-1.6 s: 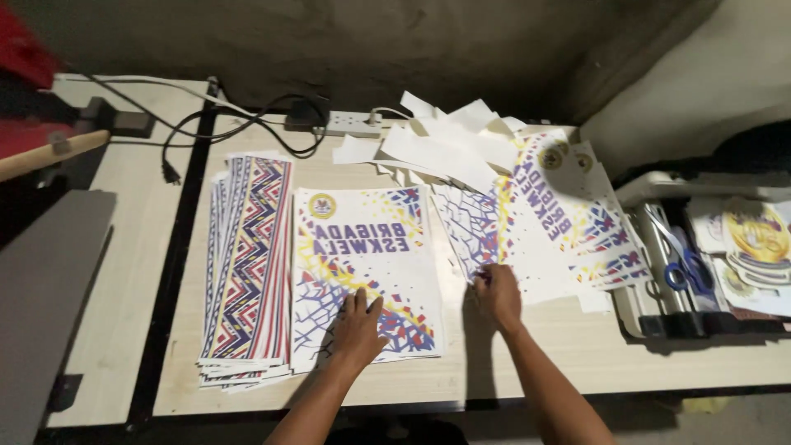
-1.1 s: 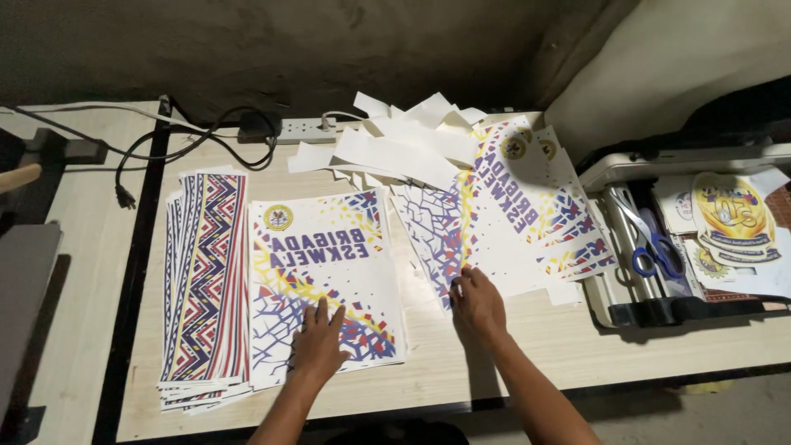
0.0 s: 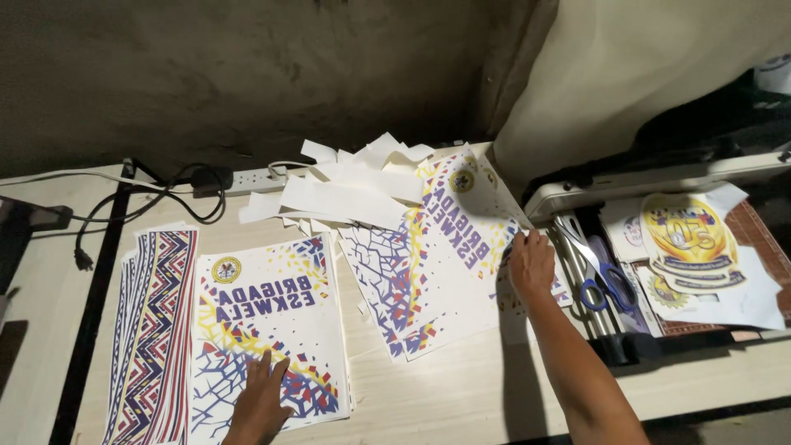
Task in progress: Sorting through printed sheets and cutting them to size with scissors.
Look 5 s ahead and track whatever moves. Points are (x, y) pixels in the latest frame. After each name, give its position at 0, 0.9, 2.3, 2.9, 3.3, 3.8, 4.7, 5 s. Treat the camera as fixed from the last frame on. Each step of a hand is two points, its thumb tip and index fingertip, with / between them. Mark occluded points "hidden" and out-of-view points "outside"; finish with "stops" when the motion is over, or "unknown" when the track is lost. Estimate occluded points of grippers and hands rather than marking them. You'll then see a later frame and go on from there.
Brigada Eskwela printed sheet: (441, 257) (437, 241) (288, 350) (282, 326) (263, 326) stops
left hand: (292, 415)/(285, 360) (368, 329)/(359, 302) (204, 335)/(218, 336) (242, 356)/(227, 328) (264, 394)/(252, 337) (298, 355)/(288, 325) (434, 289)/(432, 263) (433, 299)/(435, 264)
right hand: (520, 255)/(526, 241) (464, 253)/(469, 251) (341, 349)/(353, 351) (345, 318)/(349, 319) (379, 312)/(388, 310) (516, 256)/(514, 242) (503, 236)/(499, 232) (466, 206)/(483, 183)

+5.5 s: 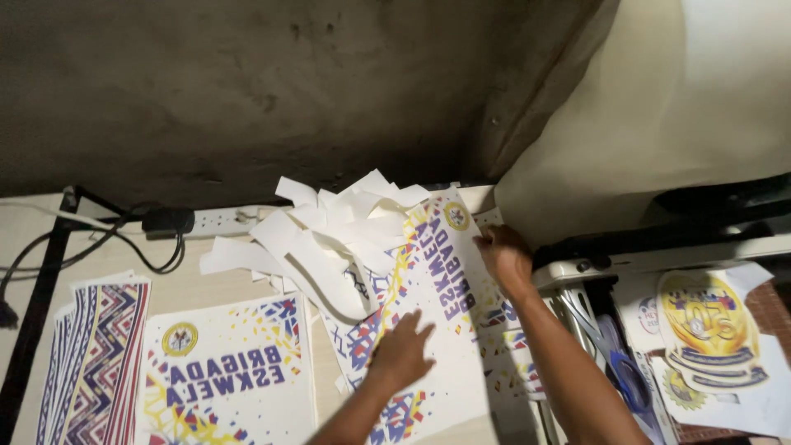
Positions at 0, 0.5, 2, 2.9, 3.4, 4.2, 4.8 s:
Brigada Eskwela printed sheet: (430, 309) (468, 362) (247, 397) (226, 413) stops
Brigada Eskwela printed sheet: hidden hidden (437, 325) (437, 325) (440, 324) outside (337, 368)
left hand: (430, 366)/(429, 324) (395, 311)/(346, 254) outside/(229, 403) (381, 430)/(378, 401) (413, 418)/(410, 392) (441, 377)/(453, 374) (291, 420)/(310, 400)
right hand: (474, 237)/(482, 240) (504, 313)/(503, 301) (321, 395)/(330, 395) (537, 357)/(560, 359) (544, 342)/(547, 342) (672, 367)/(661, 351) (534, 284)/(540, 273)

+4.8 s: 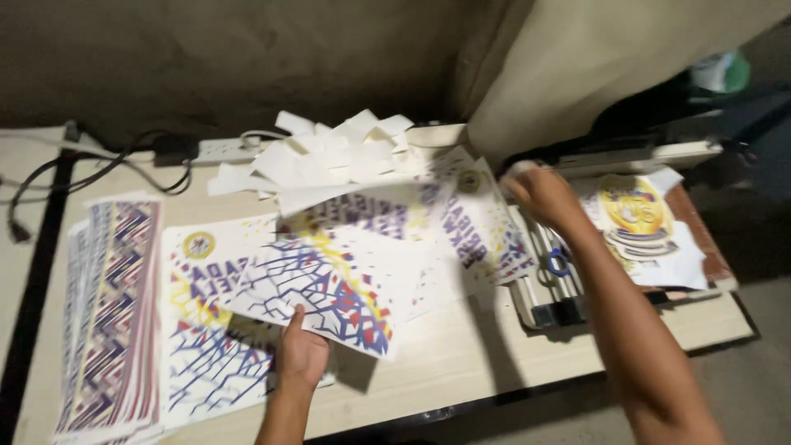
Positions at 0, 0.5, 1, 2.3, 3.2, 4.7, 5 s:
blue-handled scissors: (554, 252) (560, 242) (497, 336) (429, 392) (424, 361) (425, 340) (425, 341)
left hand: (305, 306)/(319, 295) (329, 336)/(335, 331) (392, 338)/(394, 336) (402, 334)/(400, 326) (402, 343)/(405, 349) (405, 359)/(405, 355) (405, 360)/(403, 354)
right hand: (505, 184)/(509, 178) (557, 265)/(577, 256) (500, 344)/(494, 339) (423, 394)/(422, 397) (420, 367)/(419, 379) (418, 340)/(410, 351) (416, 344)/(414, 352)

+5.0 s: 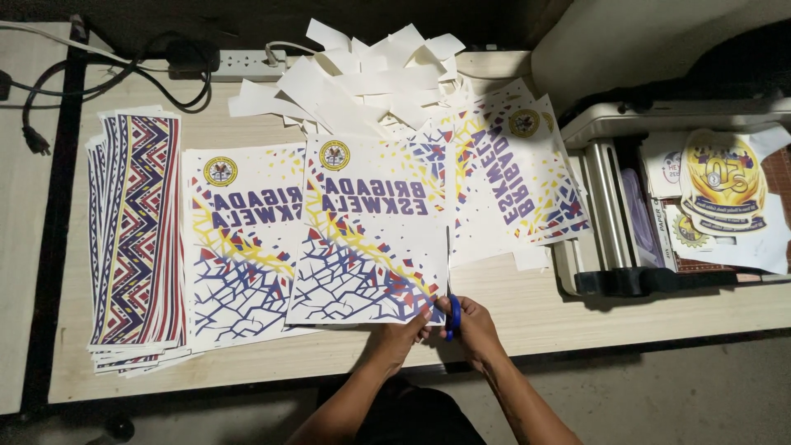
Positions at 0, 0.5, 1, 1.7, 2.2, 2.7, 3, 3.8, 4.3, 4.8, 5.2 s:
Brigada Eskwela printed sheet: (373, 230) (373, 231) (378, 236) (380, 238) (379, 238) (377, 241) (376, 243) (378, 240) (384, 241) (279, 230) (275, 236)
blue-handled scissors: (451, 294) (451, 265) (456, 254) (461, 234) (458, 227) (456, 218) (457, 215) (511, 253) stops
left hand: (429, 313)/(427, 306) (429, 314)/(423, 309) (429, 321)/(426, 319) (430, 326)/(427, 326) (427, 328)/(425, 327) (425, 332)/(423, 330) (424, 333)/(422, 334) (381, 318)/(397, 318) (366, 332)/(372, 323) (273, 340)/(293, 335) (282, 330)/(296, 330)
right hand: (442, 297)/(438, 304) (442, 271)/(437, 283) (446, 260)/(442, 273) (450, 238)/(446, 249) (448, 232)/(448, 245) (446, 223)/(445, 235) (445, 220)/(446, 232) (505, 281)/(526, 263) (423, 260)/(419, 259) (317, 227)/(319, 222) (320, 232)/(334, 227)

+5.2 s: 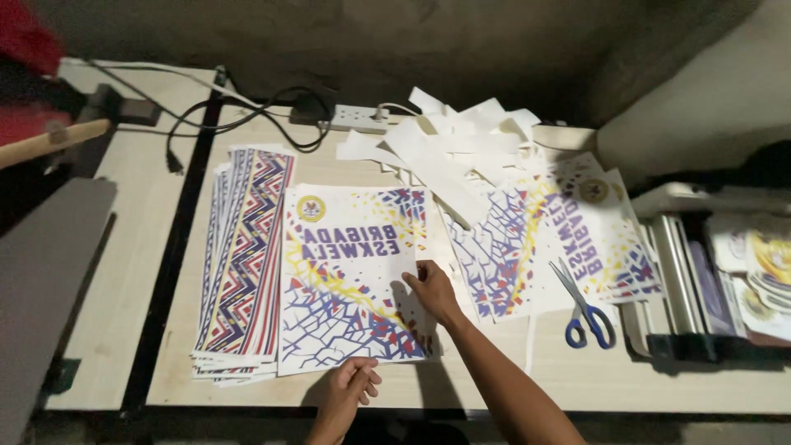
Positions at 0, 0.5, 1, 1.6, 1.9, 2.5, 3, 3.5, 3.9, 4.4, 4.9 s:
Brigada Eskwela printed sheet: (539, 237) (539, 237) (524, 241) (583, 223) (586, 210) (603, 236) (488, 249) (389, 245) (359, 259) (354, 278) (342, 289)
left hand: (367, 364)/(377, 366) (428, 349)/(436, 350) (486, 334)/(491, 337) (493, 321)/(501, 319) (506, 312)/(510, 316) (495, 258)/(462, 225) (388, 256)/(388, 247) (283, 264)/(301, 259) (282, 256)/(284, 252) (358, 337)/(353, 302) (358, 335)/(354, 308)
right hand: (406, 275)/(414, 272) (573, 302)/(579, 295) (643, 284)/(654, 287) (654, 245)/(659, 249) (697, 204)/(707, 207) (787, 157)/outside (647, 100)/(643, 101) (503, 170)/(484, 188) (430, 278)/(429, 285) (417, 288)/(424, 290) (563, 320)/(584, 310)

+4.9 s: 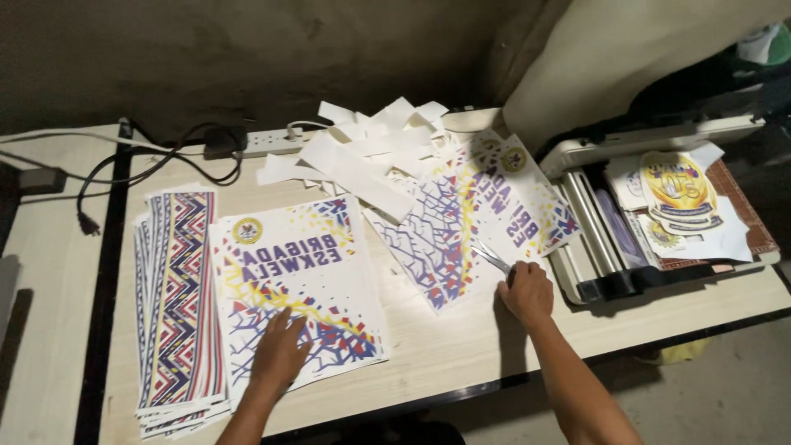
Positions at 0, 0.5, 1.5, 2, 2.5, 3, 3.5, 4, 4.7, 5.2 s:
Brigada Eskwela printed sheet: (475, 222) (475, 222) (481, 220) (502, 189) (503, 193) (378, 234) (298, 289) (303, 298) (301, 307) (301, 307)
Brigada Eskwela printed sheet: hidden hidden hidden (464, 238) (464, 238) (464, 238) (464, 238) (464, 238) (464, 238) (477, 228)
blue-handled scissors: (507, 269) (514, 272) (499, 321) stops
left hand: (310, 345)/(302, 319) (314, 330)/(305, 316) (449, 322)/(444, 303) (430, 297)/(424, 279) (395, 239)/(347, 199) (275, 238)/(283, 221) (230, 278)/(228, 277) (328, 332)/(320, 303) (347, 348)/(340, 315) (348, 350)/(340, 319)
right hand: (503, 283)/(518, 269) (515, 276)/(522, 270) (563, 219)/(570, 219) (575, 153)/(577, 150) (589, 119)/(580, 118) (479, 86)/(463, 81) (366, 288)/(369, 302) (368, 300)/(376, 304) (550, 236)/(564, 227) (541, 217)/(546, 219)

